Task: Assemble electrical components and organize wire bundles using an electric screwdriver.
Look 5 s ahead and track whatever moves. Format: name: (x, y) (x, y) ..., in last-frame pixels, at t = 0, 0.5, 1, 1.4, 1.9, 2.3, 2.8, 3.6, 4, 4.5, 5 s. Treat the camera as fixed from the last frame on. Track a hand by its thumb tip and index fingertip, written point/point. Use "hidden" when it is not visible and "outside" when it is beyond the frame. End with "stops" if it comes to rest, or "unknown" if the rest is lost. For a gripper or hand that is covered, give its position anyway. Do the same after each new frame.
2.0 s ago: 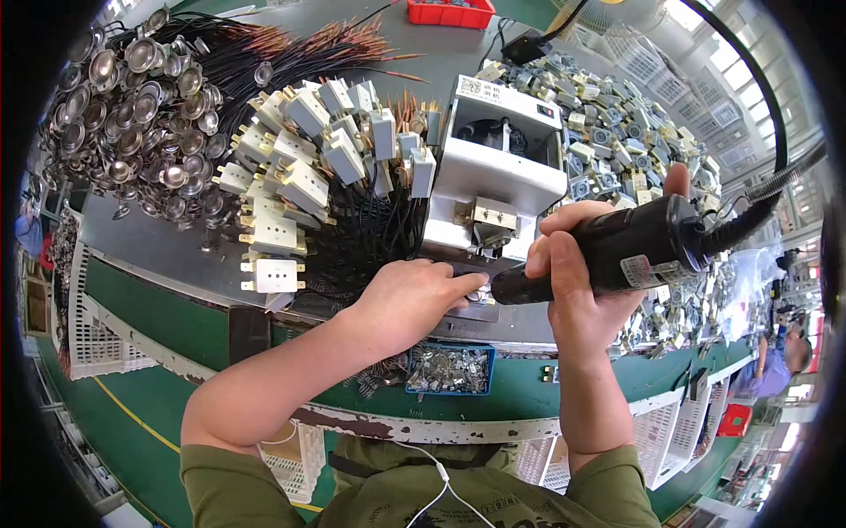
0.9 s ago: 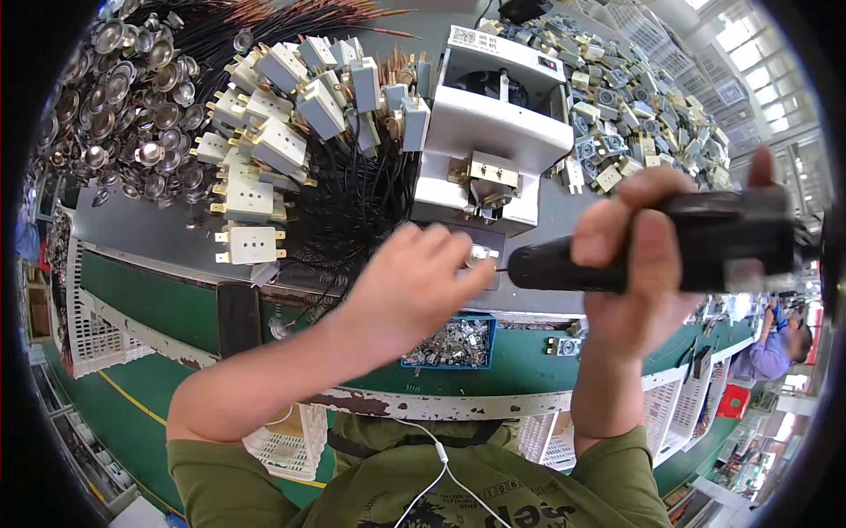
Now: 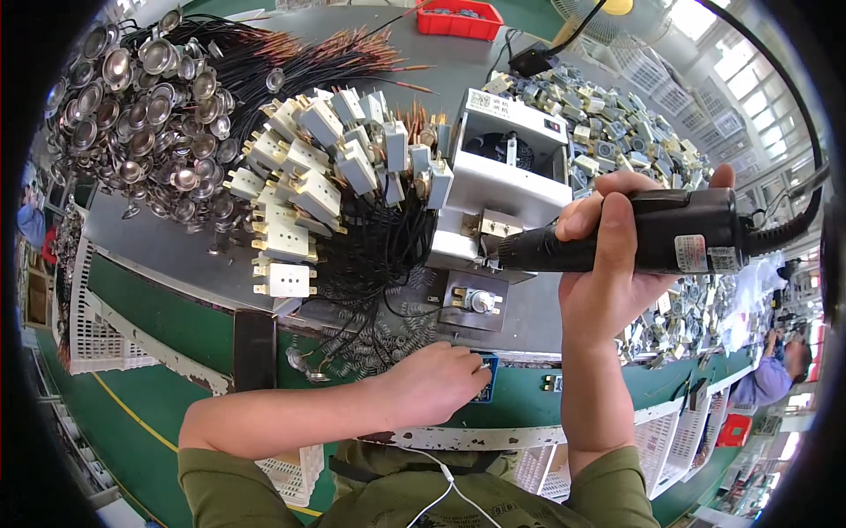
black electric screwdriver: (634, 234) (625, 233) (629, 270) (583, 249) (555, 227) (560, 243) (569, 245) (611, 171) stops
white and grey thermostat body: (476, 301) (476, 301) (476, 301) hidden hidden hidden hidden (306, 179) (286, 201) (294, 215) (294, 215)
white and grey thermostat body: hidden hidden hidden hidden (619, 276) (619, 276) (619, 276) (619, 276) (611, 273) (553, 309) (507, 320)
left hand: (462, 391)/(470, 382) (465, 366)/(473, 358) (454, 312)/(458, 306) (452, 318)/(458, 308) (453, 316)/(454, 309) (457, 312)/(456, 285) (457, 313)/(455, 287) (301, 192)/(308, 165) (279, 195)/(279, 173) (390, 320)/(401, 301) (387, 320)/(393, 311)
right hand: (618, 197)/(715, 168) (567, 202)/(701, 148) (556, 247)/(698, 176) (508, 236)/(636, 158) (479, 236)/(597, 135) (472, 249)/(590, 147) (494, 243)/(609, 151) (651, 259)/(663, 237) (612, 287)/(616, 266) (550, 327)/(574, 273) (508, 338)/(508, 310)

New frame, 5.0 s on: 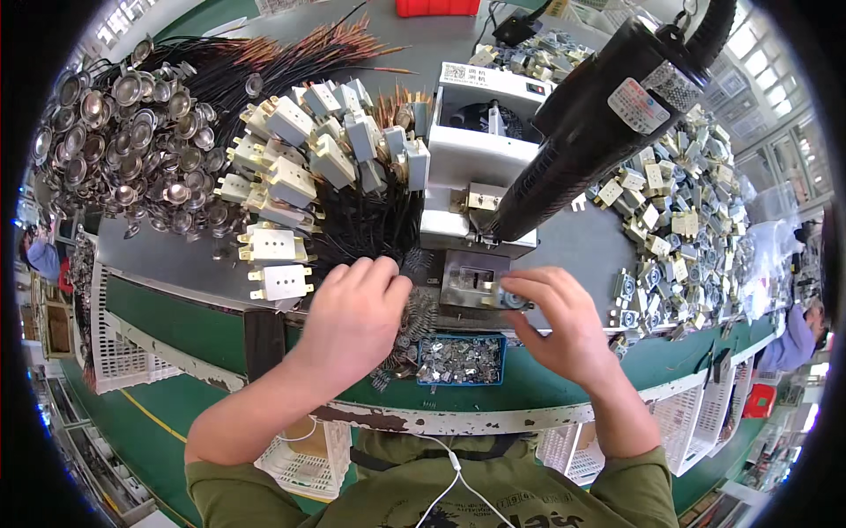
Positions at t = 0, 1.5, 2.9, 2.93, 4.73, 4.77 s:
white and grey thermostat body: (509, 296) (483, 279) stops
metal disc with black capillary wire: hidden (401, 368) (497, 357) (497, 357) (485, 333) (485, 333)
left hand: (389, 305)/(393, 295) (355, 325)/(365, 306) (474, 286)/(476, 278) (474, 287)/(476, 277) (465, 344)/(447, 329) (466, 344)/(448, 329)
right hand: (513, 315)/(508, 285) (406, 366)/(384, 354) (494, 370)/(490, 350) (495, 370)/(491, 350) (493, 348)/(475, 322) (492, 348)/(476, 321)

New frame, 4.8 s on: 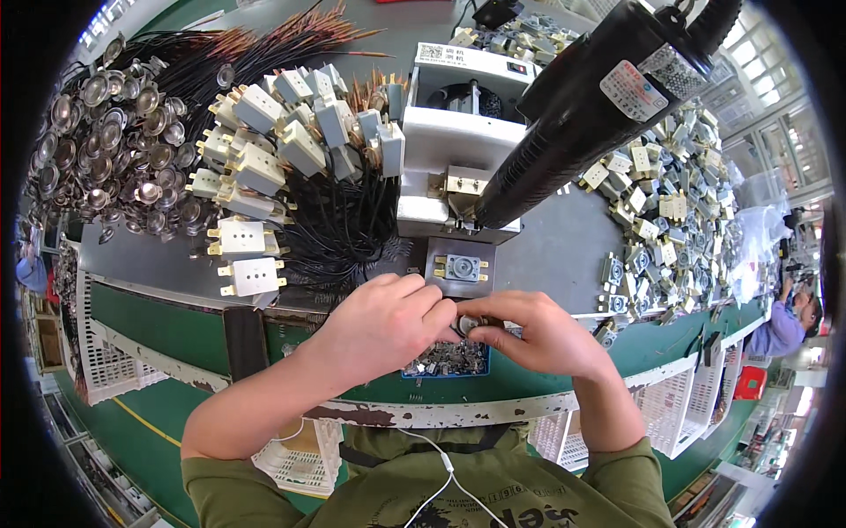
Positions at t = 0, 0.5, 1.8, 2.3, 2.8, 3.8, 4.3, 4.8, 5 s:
black electric screwdriver: (595, 112) (595, 112) (688, 217) (634, 176) (618, 173) (646, 211) (624, 229) (616, 212) (614, 223)
metal disc with black capillary wire: (468, 325) (466, 330) (463, 267) stops
left hand: (449, 337)/(429, 322) (447, 348)/(428, 324) (456, 287)/(452, 264) (458, 287)/(452, 265) (457, 285)/(454, 265) (456, 288)/(461, 260) (456, 286)/(454, 263) stops
right hand: (476, 340)/(458, 313) (477, 345)/(458, 316) (713, 172)/(770, 79) (573, 115)/(716, 77) (541, 115)/(705, 72) (572, 169)/(708, 90) (559, 206)/(689, 126) (537, 200)/(666, 108) (530, 211)/(669, 119)

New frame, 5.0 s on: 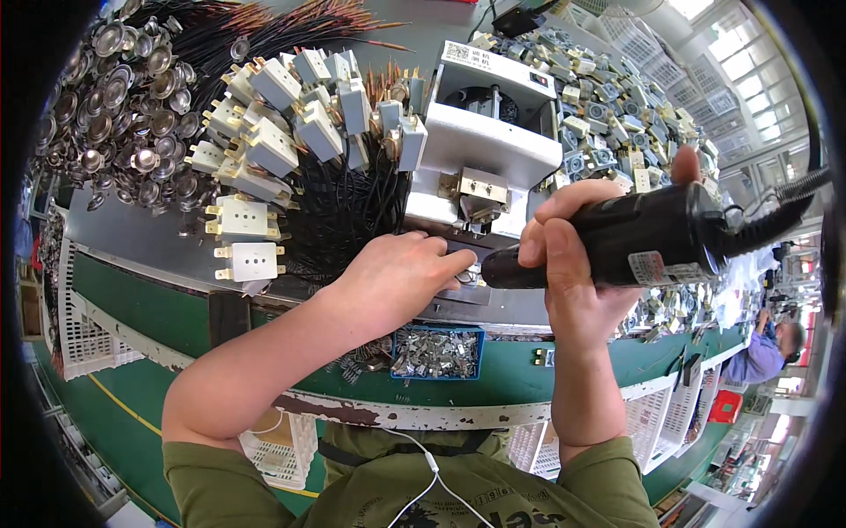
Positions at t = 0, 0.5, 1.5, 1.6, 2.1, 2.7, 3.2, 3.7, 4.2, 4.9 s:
black electric screwdriver: (619, 240) (609, 240) (634, 191) (625, 188) (647, 213) (603, 232) (549, 189) (546, 208) (658, 211) (639, 143)
white and grey thermostat body: (467, 272) (466, 274) (458, 270) (458, 270) (458, 270) hidden hidden hidden (462, 289) (234, 165)
left hand: (452, 287)/(454, 265) (447, 286)/(455, 264) (450, 368)/(461, 356) (452, 369)/(464, 355) (437, 282)/(436, 274) (435, 288)/(436, 278) (440, 281)/(435, 260) (447, 282)/(445, 262) (442, 301)/(467, 279) (221, 178)/(217, 156)
right hand: (551, 220)/(688, 148) (538, 223)/(688, 139) (610, 139)/(728, 120) (590, 134)/(724, 114) (585, 164)/(721, 114) (512, 206)/(673, 137) (457, 204)/(573, 80) (452, 215)/(563, 94) (620, 176)/(705, 123) (625, 222)/(644, 205)

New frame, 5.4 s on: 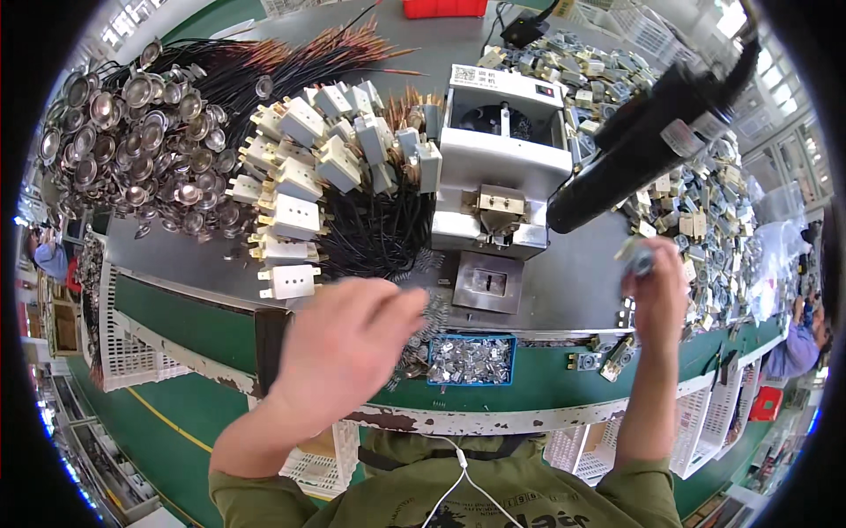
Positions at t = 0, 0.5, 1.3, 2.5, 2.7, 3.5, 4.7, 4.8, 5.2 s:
white and grey thermostat body: (638, 257) (535, 315) (482, 282) (491, 282) stops
metal disc with black capillary wire: hidden hidden (405, 370) (405, 374) (458, 333) (473, 334) (538, 342) (546, 343) (538, 343)
small coil spring: hidden hidden (360, 305) (359, 300) (408, 306) (430, 318) hidden hidden hidden
left hand: (401, 319)/(408, 295) (426, 288)/(430, 275) (363, 317)/(363, 295) (368, 311)/(367, 287) (390, 309)/(396, 292) (398, 330)/(414, 314) (446, 283)/(460, 258) (436, 282)/(444, 258) (463, 285)/(467, 272)
right hand: (658, 250)/(642, 244) (539, 335)/(536, 290) (493, 301)/(481, 278) (432, 397)/(407, 378) (468, 355)/(444, 327) (464, 333)/(464, 329) (517, 342)/(519, 328) stops

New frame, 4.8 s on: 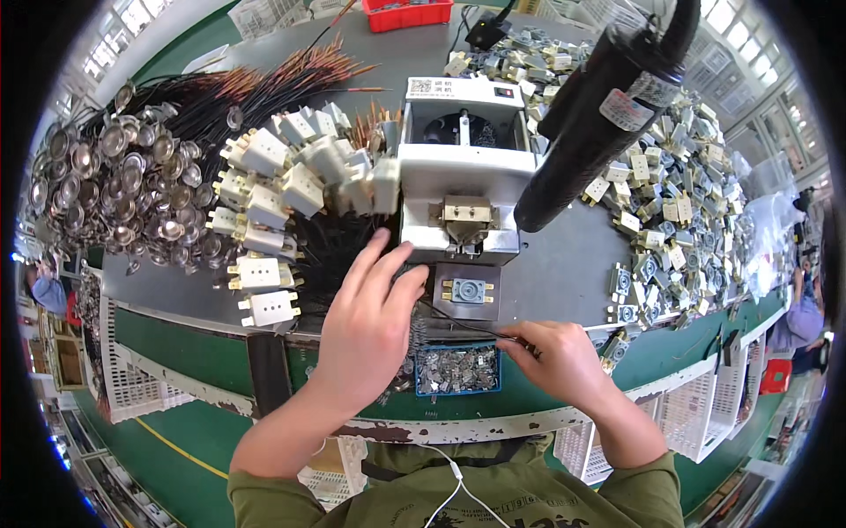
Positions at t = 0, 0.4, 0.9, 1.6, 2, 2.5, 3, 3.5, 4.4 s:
metal disc with black capillary wire: (526, 346) (518, 347) (526, 352) (506, 324) (505, 298) (486, 320) (471, 342) (464, 347) (467, 308)
left hand: (410, 296)/(415, 272) (439, 296)/(440, 283) (460, 300)/(462, 292) (451, 344)/(454, 328) (456, 332)/(454, 316) (439, 335)/(452, 319) (452, 350)/(434, 337) (451, 373)/(477, 341) (457, 340)/(475, 303)
right hand: (502, 347)/(504, 333) (501, 347)/(505, 336) (508, 370)/(505, 339) (512, 328)/(492, 305) (515, 305)/(509, 278) (509, 304)/(495, 297) (483, 352)/(468, 322) (496, 323)/(496, 269) (528, 282)/(526, 263)

